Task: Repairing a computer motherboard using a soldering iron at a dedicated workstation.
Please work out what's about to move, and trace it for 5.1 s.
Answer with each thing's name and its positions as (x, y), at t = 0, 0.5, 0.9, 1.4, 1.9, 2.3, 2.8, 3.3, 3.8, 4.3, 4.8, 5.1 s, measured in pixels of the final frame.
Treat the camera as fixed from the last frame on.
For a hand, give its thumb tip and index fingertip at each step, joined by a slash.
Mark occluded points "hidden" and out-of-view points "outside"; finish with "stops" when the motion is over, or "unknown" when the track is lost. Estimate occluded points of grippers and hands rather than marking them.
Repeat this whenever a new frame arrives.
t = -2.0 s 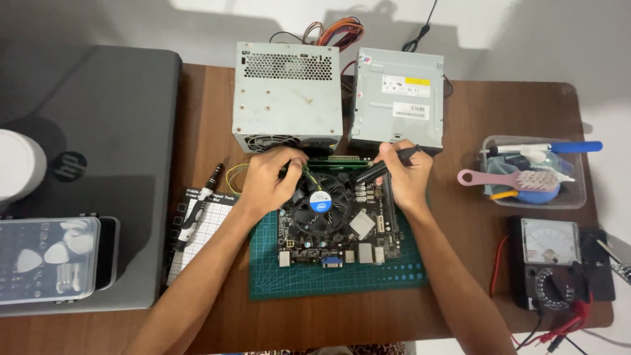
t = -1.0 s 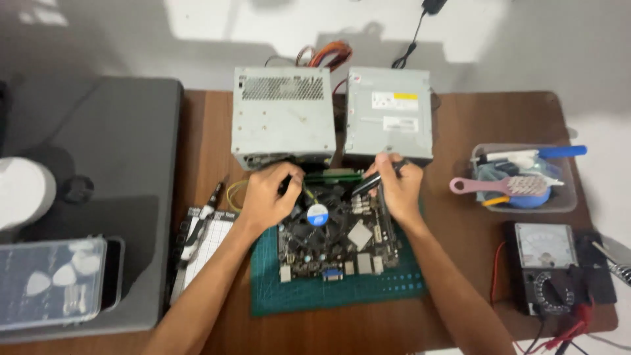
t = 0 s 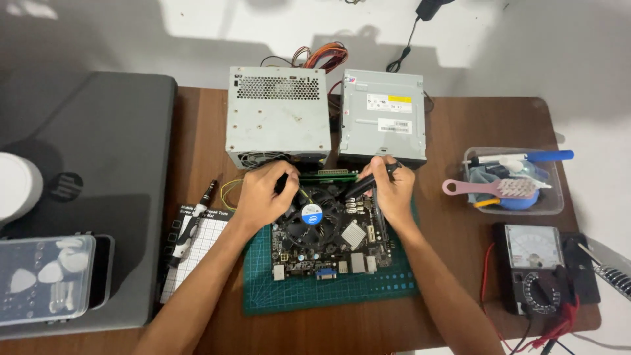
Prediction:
black-handled cleaning brush: (367, 182) (370, 181) (369, 181) (368, 181) (370, 179) (370, 178) (368, 180) (380, 183) (383, 180) (378, 189) (382, 183) (383, 185)
right hand: (377, 157)/(367, 175) (381, 156)/(369, 176) (386, 155)/(369, 175) (383, 154)/(366, 176) (384, 154)/(368, 174) (383, 154)/(369, 173) (385, 155)/(370, 172) (414, 155)/(386, 172) (414, 151)/(388, 168) (402, 151)/(380, 175) (420, 153)/(389, 168) (416, 154)/(388, 172)

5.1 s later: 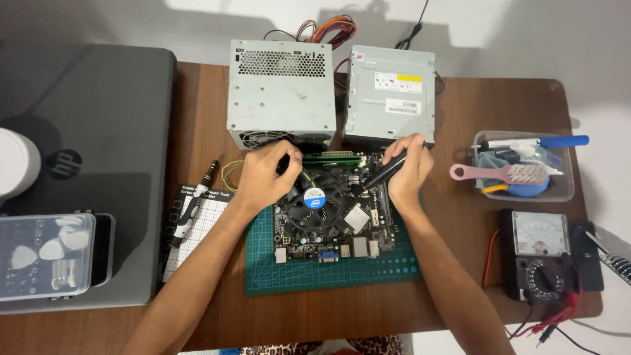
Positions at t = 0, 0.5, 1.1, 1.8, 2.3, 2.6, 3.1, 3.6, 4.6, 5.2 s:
black-handled cleaning brush: (388, 170) (384, 164) (386, 161) (386, 172) (386, 163) (385, 165) (391, 156) (387, 161) stops
right hand: (425, 137)/(394, 156) (424, 137)/(393, 152) (428, 138)/(395, 151) (420, 133)/(392, 157) (424, 131)/(393, 153) (421, 132)/(391, 154) (370, 148)/(380, 150) (378, 141)/(385, 153) (386, 138)/(387, 152) (384, 139)/(384, 151)

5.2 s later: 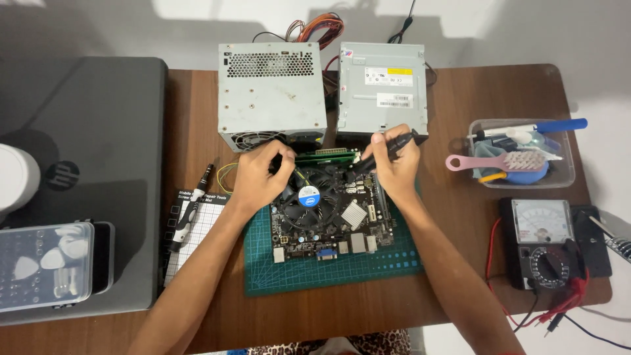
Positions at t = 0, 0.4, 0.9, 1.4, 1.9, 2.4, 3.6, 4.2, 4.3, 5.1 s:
right hand: (376, 134)/(377, 145) (375, 135)/(375, 148) (369, 137)/(370, 152) (365, 139)/(368, 154) (368, 138)/(371, 150) (372, 137)/(371, 150) (382, 132)/(378, 148) (384, 130)/(379, 149) (383, 131)/(380, 151) (384, 131)/(383, 146)

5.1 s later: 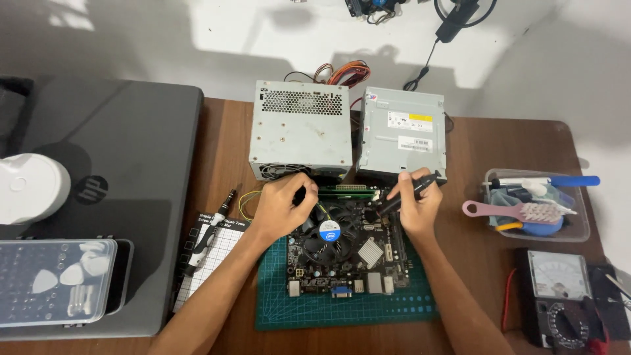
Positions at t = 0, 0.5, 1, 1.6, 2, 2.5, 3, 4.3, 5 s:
left hand: (314, 181)/(311, 195) (314, 182)/(311, 197) (312, 181)/(312, 197) (312, 183)/(312, 196) (311, 182)/(311, 197) (302, 182)/(313, 194) (306, 187)/(312, 196) (300, 188)/(300, 203) (303, 186)/(310, 193)
right hand: (405, 173)/(402, 187) (405, 171)/(401, 185) (404, 170)/(401, 185) (403, 173)/(403, 187) (401, 171)/(400, 186) (418, 170)/(404, 188) (413, 170)/(403, 189) (413, 170)/(402, 188) (422, 170)/(405, 189)

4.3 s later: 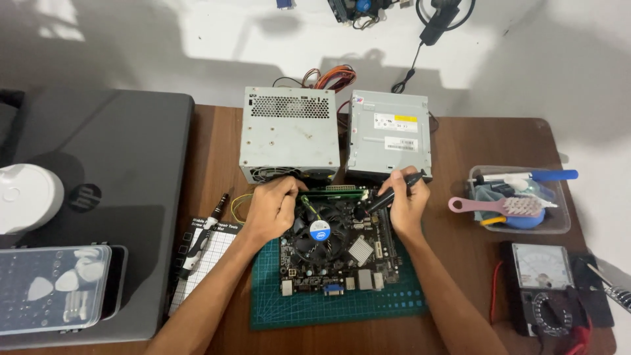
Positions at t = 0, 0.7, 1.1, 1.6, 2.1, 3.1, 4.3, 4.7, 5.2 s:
left hand: (289, 189)/(290, 204) (293, 187)/(300, 194) (298, 192)/(301, 197) (296, 192)/(293, 205) (296, 192)/(291, 210) (296, 187)/(297, 207) (302, 188)/(307, 196) stops
right hand: (399, 169)/(390, 187) (408, 169)/(392, 188) (413, 170)/(395, 185) (421, 169)/(399, 184) (426, 171)/(400, 183) (408, 171)/(392, 188) (408, 170)/(392, 186) (414, 170)/(394, 189) (403, 168)/(385, 181)

